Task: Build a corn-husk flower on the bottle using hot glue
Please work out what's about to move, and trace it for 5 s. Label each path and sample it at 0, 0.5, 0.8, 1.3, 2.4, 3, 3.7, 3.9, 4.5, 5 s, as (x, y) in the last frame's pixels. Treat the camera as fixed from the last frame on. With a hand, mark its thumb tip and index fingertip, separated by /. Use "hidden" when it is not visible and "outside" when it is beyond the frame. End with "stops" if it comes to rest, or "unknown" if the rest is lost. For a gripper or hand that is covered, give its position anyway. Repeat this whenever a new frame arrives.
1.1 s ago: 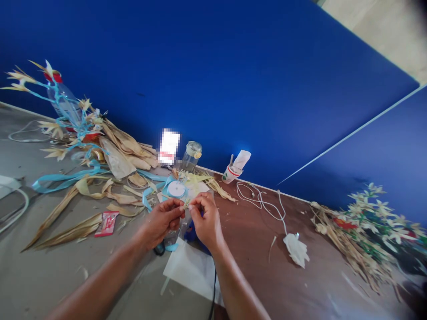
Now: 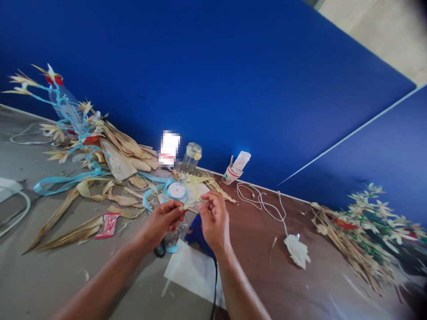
small pale corn-husk flower: (190, 206) (188, 217) (191, 224) (192, 233) (193, 225) (192, 222) (193, 211) (194, 215) (192, 193) (194, 201)
left hand: (188, 208)/(184, 214) (186, 220)/(185, 226) (188, 228)/(185, 235) (189, 238)/(188, 243) (187, 231)/(188, 240) (187, 229)/(189, 237) (191, 216)/(187, 217) (193, 219)/(188, 222) (193, 200)/(187, 200) (182, 201)/(191, 198)
right hand: (200, 205)/(200, 199) (192, 207)/(185, 208) (192, 215)/(183, 223) (193, 217)/(190, 223) (199, 201)/(198, 204) (195, 217)/(190, 217) (202, 200)/(201, 195) (198, 203)/(197, 198) (209, 198)/(212, 196) (206, 201)/(209, 198)

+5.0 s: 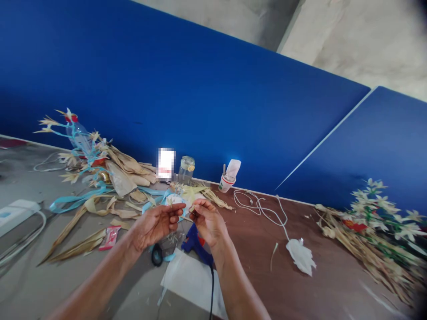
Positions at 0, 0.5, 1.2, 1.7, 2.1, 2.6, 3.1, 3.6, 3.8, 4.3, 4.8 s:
small pale corn-husk flower: (185, 208) (176, 191) (179, 197) (180, 199) (181, 200) (183, 199) (181, 197) (173, 192) (167, 194) (167, 196) (150, 192)
blue hot glue gun: (194, 243) (194, 243) (194, 243) (194, 243) (194, 243) (194, 243) (194, 243) (194, 243) (194, 243) (192, 238) (201, 225)
left hand: (174, 208)/(183, 205) (176, 197)/(173, 196) (179, 202)/(176, 203) (182, 203)/(179, 205) (183, 201)/(180, 203) (185, 201)/(184, 203) (182, 198)/(180, 203) (171, 200)/(168, 204) (165, 202)/(165, 206) (165, 204)/(164, 208) (150, 201)/(149, 203)
right hand: (194, 206)/(198, 204) (189, 205)/(192, 202) (184, 198)/(184, 196) (184, 198)/(186, 196) (185, 199)/(185, 197) (188, 198)/(184, 199) (187, 199)/(185, 195) (189, 202)/(189, 196) (197, 221)/(195, 215) (193, 253)/(198, 241) (203, 232)/(201, 228)

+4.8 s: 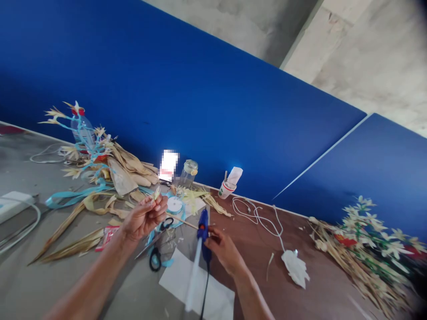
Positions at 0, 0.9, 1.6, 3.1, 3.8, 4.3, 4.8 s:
small pale corn-husk flower: (157, 194) (162, 200) (167, 202) (171, 201) stops
blue hot glue gun: (204, 230) (194, 215) stops
left hand: (157, 203)/(155, 204) (160, 206)/(159, 207) (165, 207)/(164, 207) (167, 206)/(164, 208) (167, 206)/(164, 209) (167, 205)/(163, 207) (168, 204)/(164, 205)
right hand: (205, 237)/(202, 233) (198, 238)/(182, 226) (194, 239)/(183, 230) (189, 238)/(187, 238) (190, 238)/(187, 239) (188, 237)/(186, 239) (188, 233)/(186, 237)

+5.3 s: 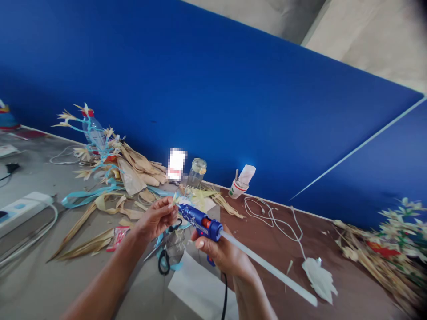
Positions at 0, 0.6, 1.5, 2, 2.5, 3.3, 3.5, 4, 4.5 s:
small pale corn-husk flower: (176, 200) (179, 201) (180, 195) (191, 190) (191, 203) (191, 204) (190, 204) (189, 209) (190, 213)
blue hot glue gun: (200, 222) (206, 223) (195, 239) (198, 248) stops
left hand: (174, 206)/(171, 206) (177, 205)/(173, 207) (180, 205)/(174, 206) (189, 203)/(187, 203) (188, 211)/(188, 209) (186, 211)/(189, 210) (184, 213)/(188, 211) (182, 214)/(185, 214) (182, 217)/(184, 217)
right hand: (196, 241)/(194, 242) (199, 238)/(198, 239) (195, 252)/(200, 242) (200, 211)/(195, 210) (193, 208)/(193, 207) (191, 209)/(193, 210) (190, 210)/(192, 213) (190, 214)/(193, 212) (189, 214)/(192, 214)

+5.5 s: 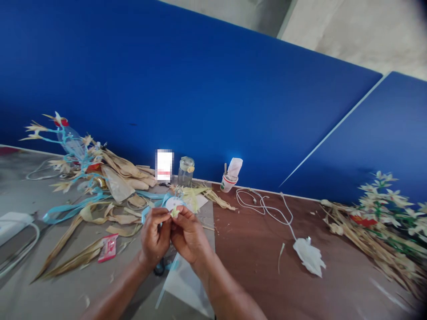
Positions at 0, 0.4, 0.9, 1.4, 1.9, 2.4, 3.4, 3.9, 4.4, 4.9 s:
small pale corn-husk flower: (174, 213) (175, 213) (172, 214) (171, 214) (170, 214) (174, 215) (174, 218) (176, 222) stops
left hand: (168, 218)/(170, 219) (170, 217)/(171, 217) (164, 216)/(165, 217) (164, 216)/(166, 216) (164, 215)/(165, 216) (167, 216)/(168, 217) (168, 217)/(169, 218) (171, 222)/(173, 225) (173, 223)/(173, 227) (170, 223)/(170, 228)
right hand: (173, 217)/(178, 212) (177, 216)/(180, 210) (183, 208)/(179, 214) (174, 216)/(178, 219) (174, 215)/(174, 221) (189, 203)/(183, 208) (181, 212)/(180, 205) (180, 208)/(181, 212) (180, 213)/(182, 218) (189, 200)/(186, 208)

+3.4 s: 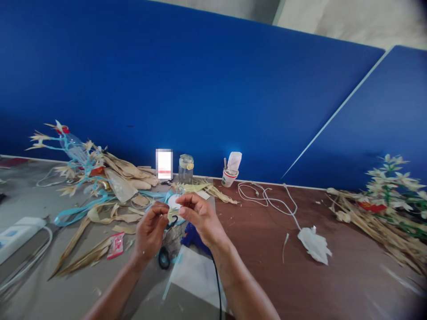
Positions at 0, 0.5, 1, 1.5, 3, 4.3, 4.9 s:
small pale corn-husk flower: (173, 214) (175, 218) (178, 220) (176, 218) (156, 190) (163, 190) (163, 191)
left hand: (167, 214)/(169, 214) (171, 218)/(173, 220) (172, 218)/(173, 222) (169, 219)/(170, 224) (162, 199)/(157, 197) (169, 199)/(173, 199) (171, 198)/(171, 198)
right hand: (179, 208)/(178, 202) (178, 204)/(180, 208) (178, 209)/(180, 213) (187, 196)/(185, 204) (171, 213)/(166, 213) (183, 204)/(178, 205) (183, 204)/(176, 206)

